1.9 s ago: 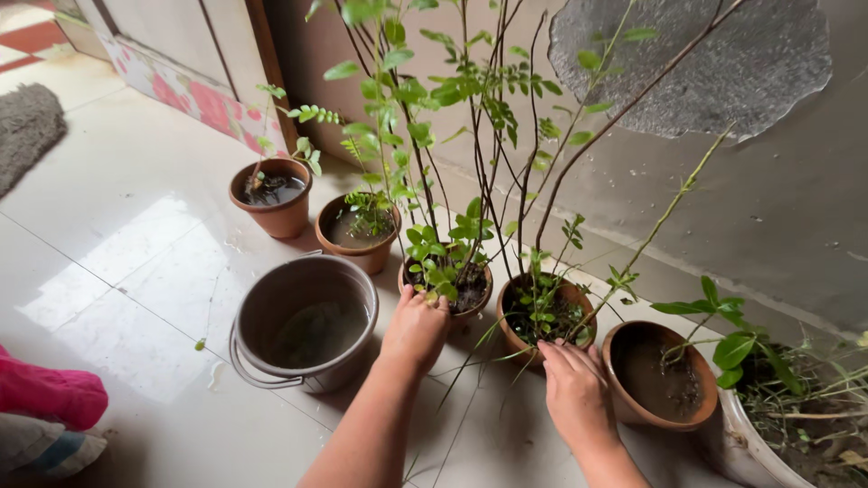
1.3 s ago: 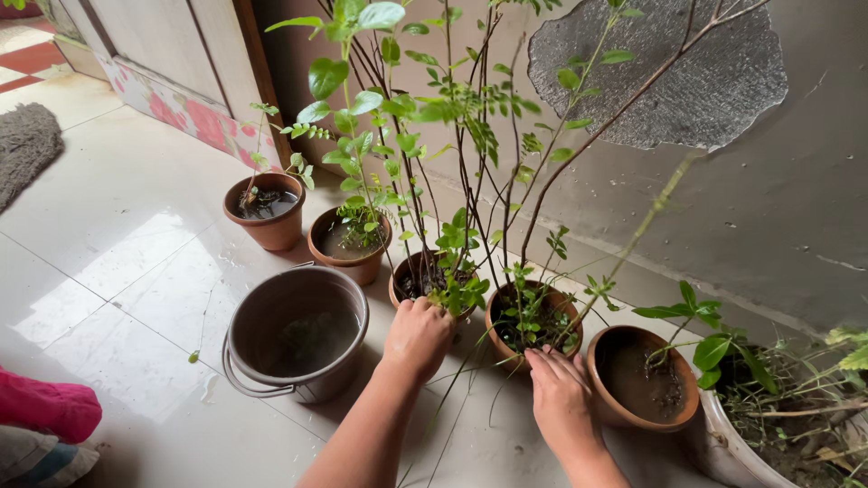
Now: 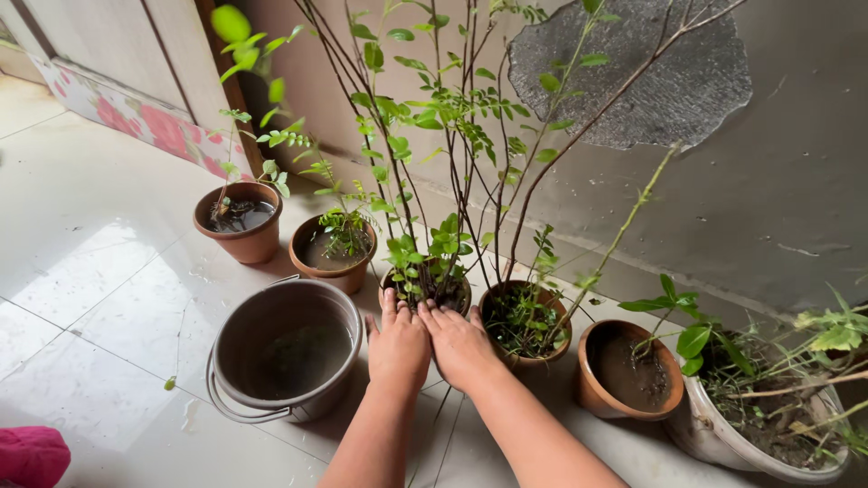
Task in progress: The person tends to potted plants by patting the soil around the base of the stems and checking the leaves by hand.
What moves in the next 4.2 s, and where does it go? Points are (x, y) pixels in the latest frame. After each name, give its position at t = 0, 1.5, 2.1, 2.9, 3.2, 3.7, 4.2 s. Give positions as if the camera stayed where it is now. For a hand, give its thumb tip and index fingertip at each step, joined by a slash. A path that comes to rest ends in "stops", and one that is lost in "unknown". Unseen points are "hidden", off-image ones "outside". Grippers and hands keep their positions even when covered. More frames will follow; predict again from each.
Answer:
left hand: (418, 331)/(417, 308) (379, 274)/(371, 260) (383, 299)/(387, 275) (403, 317)/(399, 317) (408, 323)/(403, 313) (425, 327)/(422, 329) (419, 342)/(425, 309)
right hand: (441, 336)/(424, 304) (422, 323)/(419, 321) (419, 336)/(408, 332) (435, 349)/(413, 319) (439, 346)/(416, 324) (453, 344)/(445, 300) (456, 339)/(450, 326)

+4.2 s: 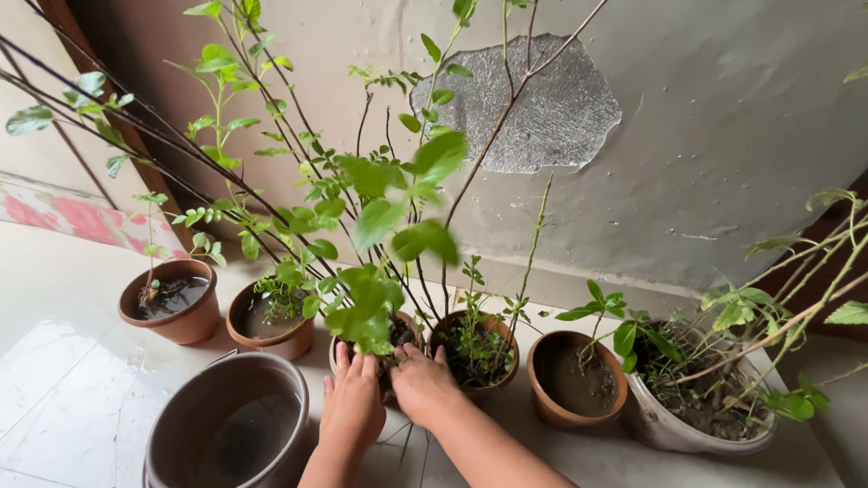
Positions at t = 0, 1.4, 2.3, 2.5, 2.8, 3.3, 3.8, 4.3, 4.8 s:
left hand: (366, 391)/(368, 356) (384, 394)/(386, 373) (354, 393)/(345, 363) (358, 386)/(339, 359) (431, 394)/(423, 389) (411, 393)/(409, 353) (403, 398)/(401, 401) (384, 390)/(387, 392) (375, 381)/(368, 381)
right hand: (403, 380)/(396, 368) (395, 397)/(388, 377) (421, 411)/(392, 368) (426, 418)/(395, 367) (452, 400)/(445, 360) (465, 404)/(455, 364) (436, 406)/(413, 361) (391, 398)/(390, 367) (422, 380)/(405, 351)

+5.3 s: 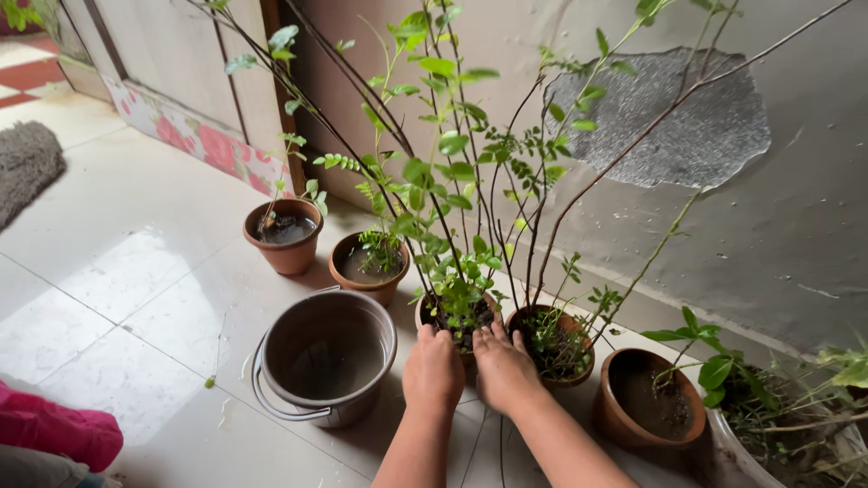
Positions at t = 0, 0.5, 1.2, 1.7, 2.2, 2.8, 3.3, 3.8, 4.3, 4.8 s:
leafy potted basil plant with dark stems: (420, 190) (456, 205) (467, 164) (494, 132) (535, 117) (533, 86) (542, 73) outside (468, 43) (562, 27)
left hand: (450, 347)/(446, 348) (461, 270)/(455, 249) (468, 252)/(461, 242) (459, 238)/(463, 231) (428, 216)/(419, 204) (501, 209)/(492, 166) (492, 187)/(506, 169) (493, 192)/(477, 159) (453, 164)/(474, 152) (449, 154)/(474, 139)
right hand: (490, 369)/(479, 330) (479, 286)/(482, 233) (490, 246)/(494, 187) (505, 224)/(508, 206) (545, 152)/(532, 145) (567, 145)/(560, 140) (570, 145)/(618, 142) (428, 85)/(423, 54) (470, 113)/(457, 105) (648, 107)/(627, 69)

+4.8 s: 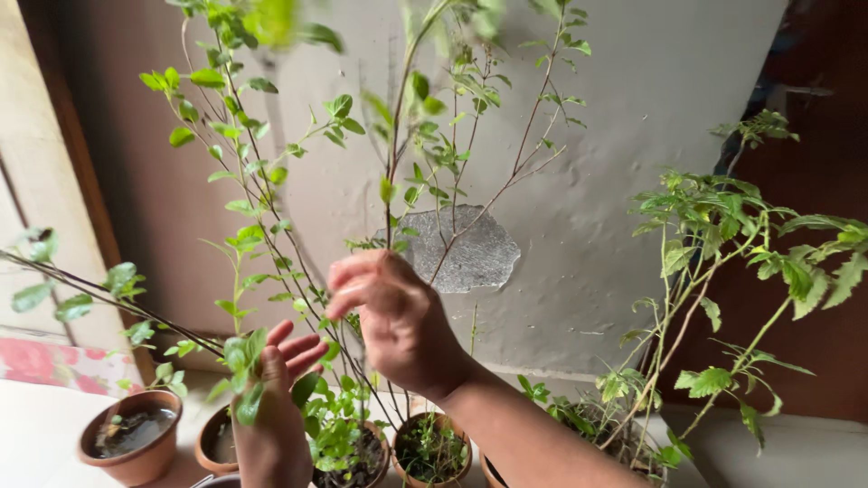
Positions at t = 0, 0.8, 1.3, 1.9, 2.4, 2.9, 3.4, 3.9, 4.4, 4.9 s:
leafy potted basil plant with dark stems: (298, 285) (254, 248) (272, 256) (266, 273) (311, 288) (309, 294) (285, 292) (258, 291) (247, 299) (243, 301)
sparse potted basil plant with flower spikes: (454, 237) (454, 237) (454, 237) (454, 237) (454, 237) (454, 237) (454, 237) (454, 237) (455, 260) (430, 243)
left hand: (264, 347)/(289, 322) (336, 285)/(321, 262) (305, 288)/(278, 261) (303, 295)/(230, 260) (297, 292)/(288, 276) (240, 356)/(174, 352) (342, 347)/(270, 301) (308, 338)/(277, 321) (312, 347)/(278, 321) (316, 351)/(280, 323)
right hand: (372, 302)/(341, 299) (329, 386)/(344, 317) (318, 412)/(335, 357) (316, 413)/(316, 344) (373, 337)/(361, 336) (378, 332)/(372, 331) (366, 345)/(362, 347) (378, 407)/(366, 353) (394, 403)/(402, 352) (401, 408)/(392, 412)

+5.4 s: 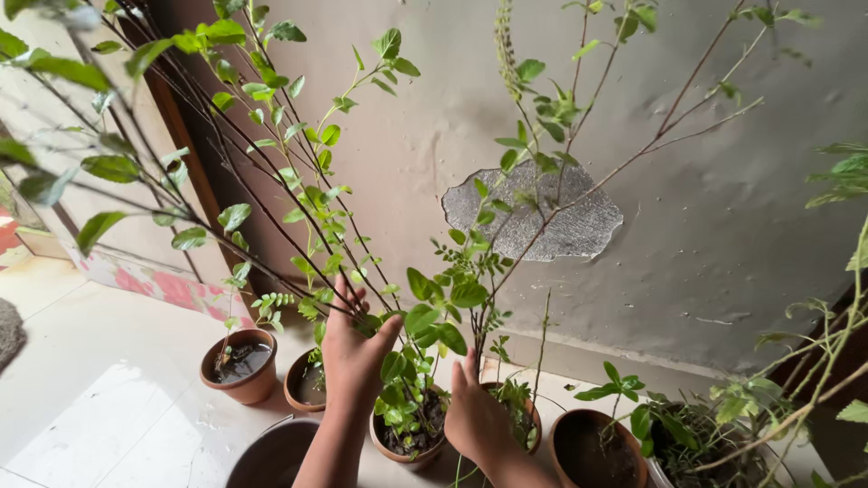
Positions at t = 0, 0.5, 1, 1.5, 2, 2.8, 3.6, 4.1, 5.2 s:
leafy potted basil plant with dark stems: (325, 264) (329, 266) (326, 263) (320, 247) (359, 229) (447, 221) (396, 209) (322, 212) (410, 179)
sparse potted basil plant with flower spikes: (553, 214) (640, 255) (600, 234) (521, 204) (563, 238) (550, 211) (550, 211) (590, 212) (556, 200)
left hand: (397, 320)/(340, 275) (391, 320)/(345, 283) (379, 325)/(341, 286) (378, 326)/(344, 281) (412, 324)/(362, 273) (362, 285)/(327, 255) (421, 298)/(390, 255) (398, 305)/(390, 289) (451, 271)/(408, 216)
right hand: (462, 406)/(466, 361) (484, 392)/(516, 340) (448, 370)/(480, 330) (425, 339)/(436, 315) (425, 350)/(421, 313) (425, 344)/(430, 346) (412, 318)/(406, 308) (479, 329)/(506, 273) (415, 243)/(416, 220)

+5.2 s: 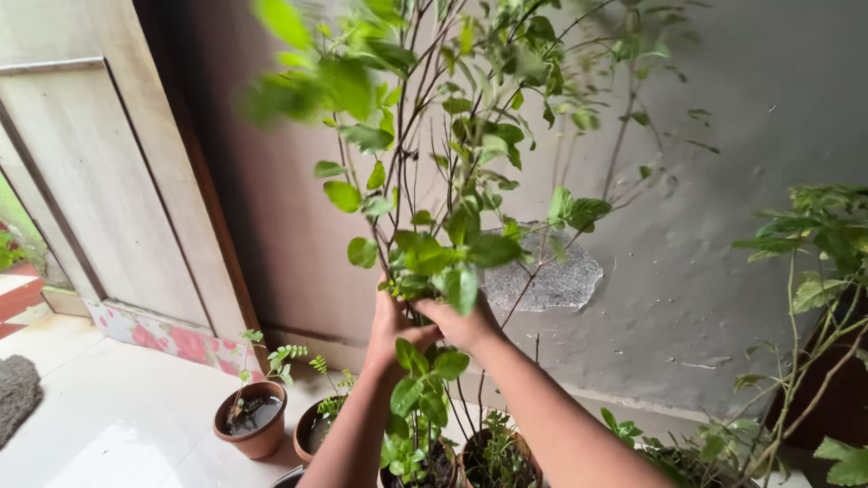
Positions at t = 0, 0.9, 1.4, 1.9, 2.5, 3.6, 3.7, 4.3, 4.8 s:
leafy potted basil plant with dark stems: (414, 244) (379, 246) (378, 264) (393, 269) (364, 285) (369, 325) stops
sparse potted basil plant with flower spikes: (542, 264) (542, 264) (573, 286) (556, 283) stops
left hand: (449, 325)/(411, 275) (412, 307)/(386, 293) (414, 316)/(377, 296) (430, 303)/(341, 267) (430, 306)/(357, 273) (495, 361)/(446, 280) (494, 373)/(454, 298) (483, 465)/(466, 426) outside/(473, 469)
right hand: (417, 300)/(418, 279) (481, 373)/(470, 373) (497, 409)/(499, 374) (486, 410)/(474, 396) (515, 433)/(499, 415) (528, 456)/(503, 423) (528, 460)/(505, 427) (505, 483)/(488, 447) outside/(489, 469)

